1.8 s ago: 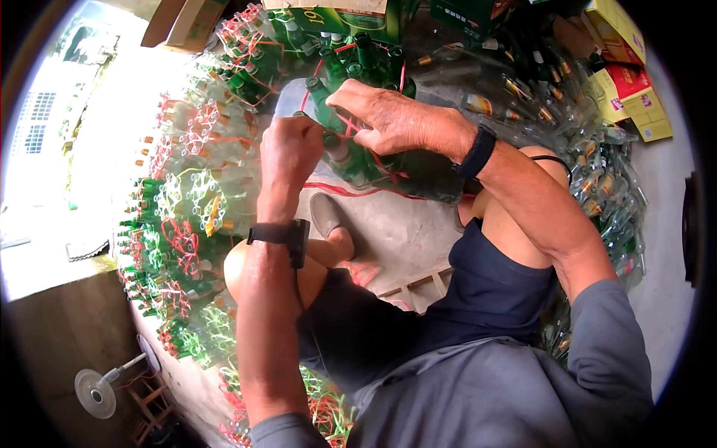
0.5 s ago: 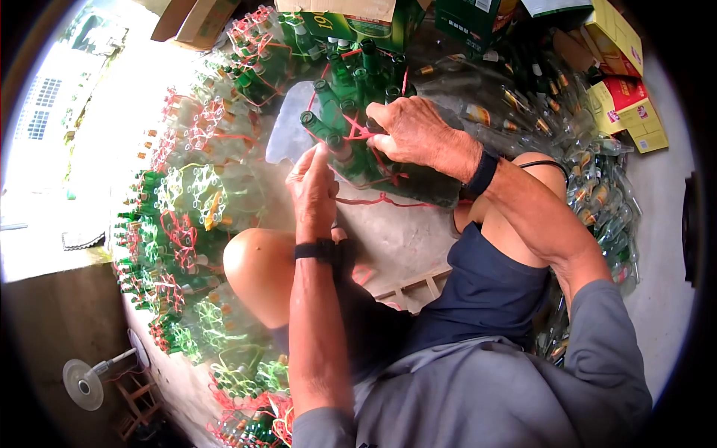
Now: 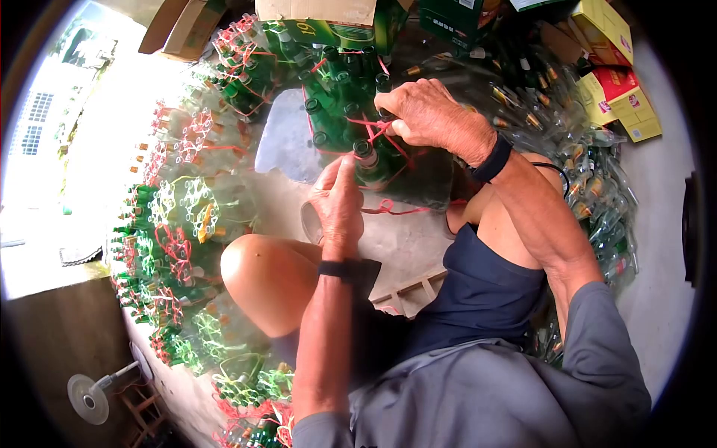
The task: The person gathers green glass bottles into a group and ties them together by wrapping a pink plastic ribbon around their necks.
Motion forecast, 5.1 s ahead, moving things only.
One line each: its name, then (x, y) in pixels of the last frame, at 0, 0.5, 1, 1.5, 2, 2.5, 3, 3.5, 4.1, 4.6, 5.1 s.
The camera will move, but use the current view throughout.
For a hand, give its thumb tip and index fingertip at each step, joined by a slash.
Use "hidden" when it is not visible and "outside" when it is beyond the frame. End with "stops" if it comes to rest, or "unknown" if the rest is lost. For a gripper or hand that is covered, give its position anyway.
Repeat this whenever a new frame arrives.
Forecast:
bunch of green glass bottles: (352, 112) (349, 118) (337, 117) (334, 118) (334, 118) (334, 118) (334, 118) (334, 118) (334, 118) (338, 118) (340, 118)
pink plastic ribbon: (370, 132) (369, 133) (342, 151) (335, 153) (333, 149) (351, 138) (356, 133) (354, 136) (350, 140) (343, 140) (340, 138)
left hand: (350, 154)/(351, 151) (350, 158)/(351, 153) (349, 153)/(351, 153) (349, 147)/(352, 157) (344, 145)/(357, 165) (346, 144)/(359, 153) (349, 145)/(359, 141) (348, 145)/(360, 146) (341, 151)/(348, 152) (326, 151)/(327, 153) (317, 148)/(314, 149)
right hand: (396, 118)/(394, 109) (399, 119)/(390, 99) (364, 126)/(357, 131) (380, 133)/(349, 152) (369, 132)/(356, 136) (375, 114)/(373, 104) (362, 91)/(367, 87) (356, 90)/(361, 92) (357, 112)/(356, 101) (348, 141)/(351, 113) (348, 139)/(348, 111)

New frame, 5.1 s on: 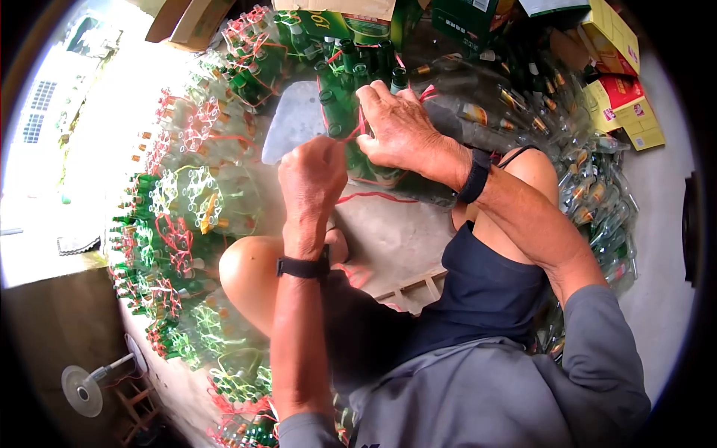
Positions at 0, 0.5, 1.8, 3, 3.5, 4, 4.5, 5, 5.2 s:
bunch of green glass bottles: (358, 110) (366, 96) (367, 107) (369, 112) (357, 111) stops
pink plastic ribbon: (357, 130) (354, 128) (364, 129) (383, 140) (379, 138) (376, 137) (384, 128) stops
left hand: (334, 139)/(329, 140) (336, 110)/(334, 108) (332, 126)/(338, 130) (380, 141)/(381, 140) (377, 137)/(385, 146) (374, 135)/(382, 156) (377, 130)/(388, 148) (377, 128)/(389, 134) (378, 131)/(391, 138)
right hand: (365, 131)/(367, 103) (370, 134)/(368, 107) (383, 142)/(392, 126) (435, 109)/(418, 96) (398, 119)/(374, 134) (409, 119)/(388, 131) (406, 107)/(401, 100) (397, 86)/(404, 77) (393, 83)/(397, 78)

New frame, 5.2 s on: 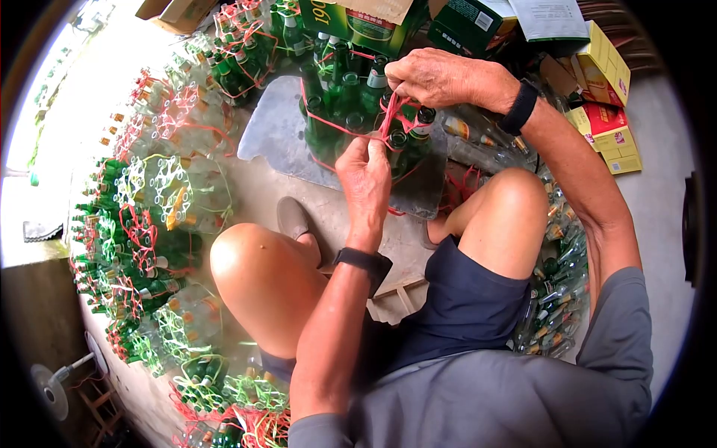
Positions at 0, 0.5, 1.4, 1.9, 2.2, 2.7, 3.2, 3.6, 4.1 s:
bunch of green glass bottles: (362, 110) (362, 110) (366, 108) (364, 108) (367, 110) (377, 107) (378, 104) (379, 113) (373, 114)
pink plastic ribbon: (385, 128) (382, 129) (376, 133) (371, 134) (375, 129) (378, 128) (371, 131) (369, 130) (378, 129)
left hand: (377, 135)/(390, 144) (377, 135)/(389, 139) (366, 140)/(371, 143) (355, 143)/(357, 147) (353, 138)/(345, 141) (362, 109)/(355, 111) (351, 104)/(346, 102) (332, 118)/(326, 116) (339, 127)/(334, 134)
right hand: (400, 87)/(404, 83) (392, 83)/(396, 85) (383, 140)/(396, 100) (389, 135)/(393, 106) (384, 136)/(398, 107) (392, 136)/(396, 109) (388, 139)/(397, 111) (385, 143)/(404, 118) (394, 146)/(411, 135)

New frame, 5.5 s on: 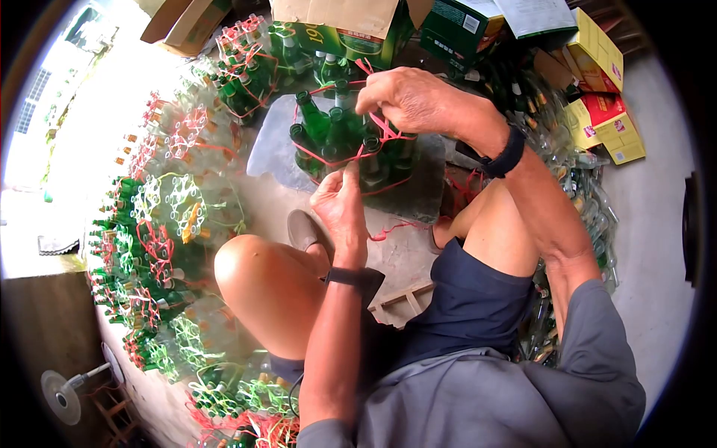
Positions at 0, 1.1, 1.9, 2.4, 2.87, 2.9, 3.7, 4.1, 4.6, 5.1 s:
pink plastic ribbon: (360, 155) (341, 163) (355, 150) (356, 146) (353, 147) (354, 147) (352, 151) (351, 149) (342, 149) (345, 140)
left hand: (351, 159)/(359, 168) (348, 156)/(359, 181) (351, 151)/(365, 163) (356, 154)/(363, 151) (351, 153)/(364, 164) (351, 153)/(364, 164) (352, 161)/(365, 162) (336, 169)/(347, 171) (331, 175)/(340, 179) (325, 147)/(320, 152)
right hand: (384, 102)/(363, 103) (380, 131)/(354, 156) (374, 116)/(378, 107) (364, 96)/(371, 85) (342, 94)/(348, 82) (341, 93)/(347, 82) (331, 104)/(332, 105) (336, 114)/(333, 112) (354, 145)/(339, 106) (352, 146)/(339, 111)

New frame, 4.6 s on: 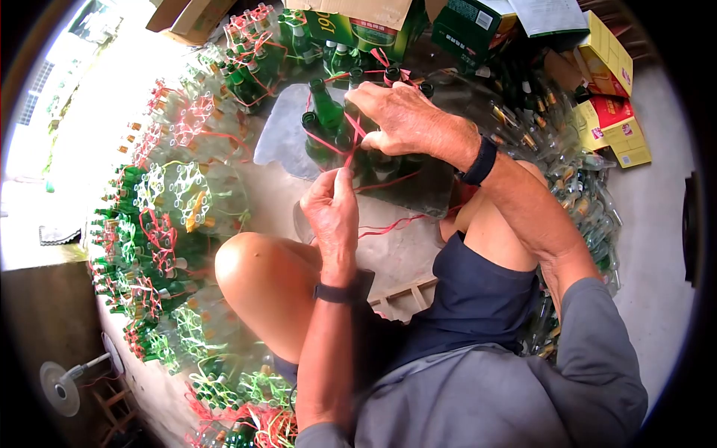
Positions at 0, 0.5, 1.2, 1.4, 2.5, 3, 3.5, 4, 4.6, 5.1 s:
bunch of green glass bottles: (367, 132) (369, 129) (374, 126) (373, 124) (379, 116) stops
pink plastic ribbon: (356, 139) (360, 130) (356, 136) (357, 136) (389, 145) (385, 150) (367, 153) (368, 152) (378, 149) (386, 144)
left hand: (345, 165)/(353, 170) (340, 136)/(334, 141) (325, 134)/(320, 138) (324, 136)/(320, 146) (386, 147)/(390, 141) (377, 161)/(380, 159) (373, 156)/(373, 178) (374, 157)/(374, 183) (375, 156)/(378, 182) (379, 153)/(383, 177)
right hand: (369, 136)/(354, 95) (366, 136)/(354, 100) (397, 115)/(387, 86) (406, 135)/(408, 121) (418, 116)/(414, 98) (412, 109)/(398, 112) (398, 141)/(387, 155) (400, 143)/(392, 148) (400, 132)/(403, 127) (413, 112)/(413, 105)

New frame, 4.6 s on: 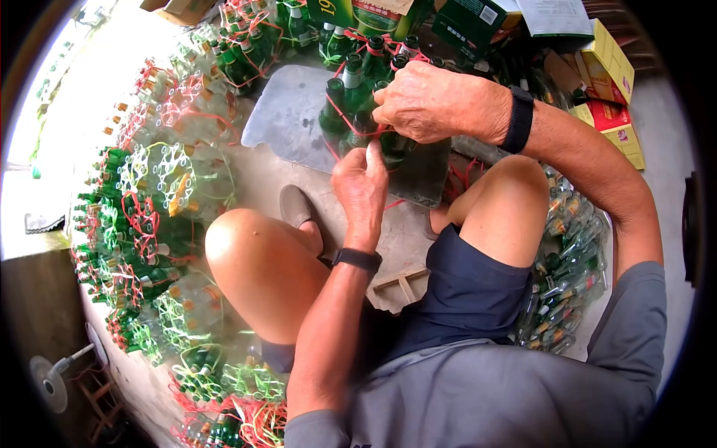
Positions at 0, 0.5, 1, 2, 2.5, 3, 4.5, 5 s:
pink plastic ribbon: (376, 132) (386, 127) (390, 125) (390, 122) (386, 122) (386, 125) (389, 115) (377, 116)
left hand: (373, 139)/(375, 167) (378, 137)/(380, 161) (381, 137)/(386, 153) (387, 131)/(398, 142) (387, 130)/(399, 141) (388, 132)/(399, 143) (375, 127)/(366, 140) (356, 98)/(348, 102)
right hand: (401, 115)/(405, 111) (417, 96)/(418, 89) (419, 86)/(425, 75) (391, 82)/(395, 75) (381, 75)/(383, 71) (378, 78)/(377, 82) (386, 117)/(389, 89) (389, 116)/(392, 96)

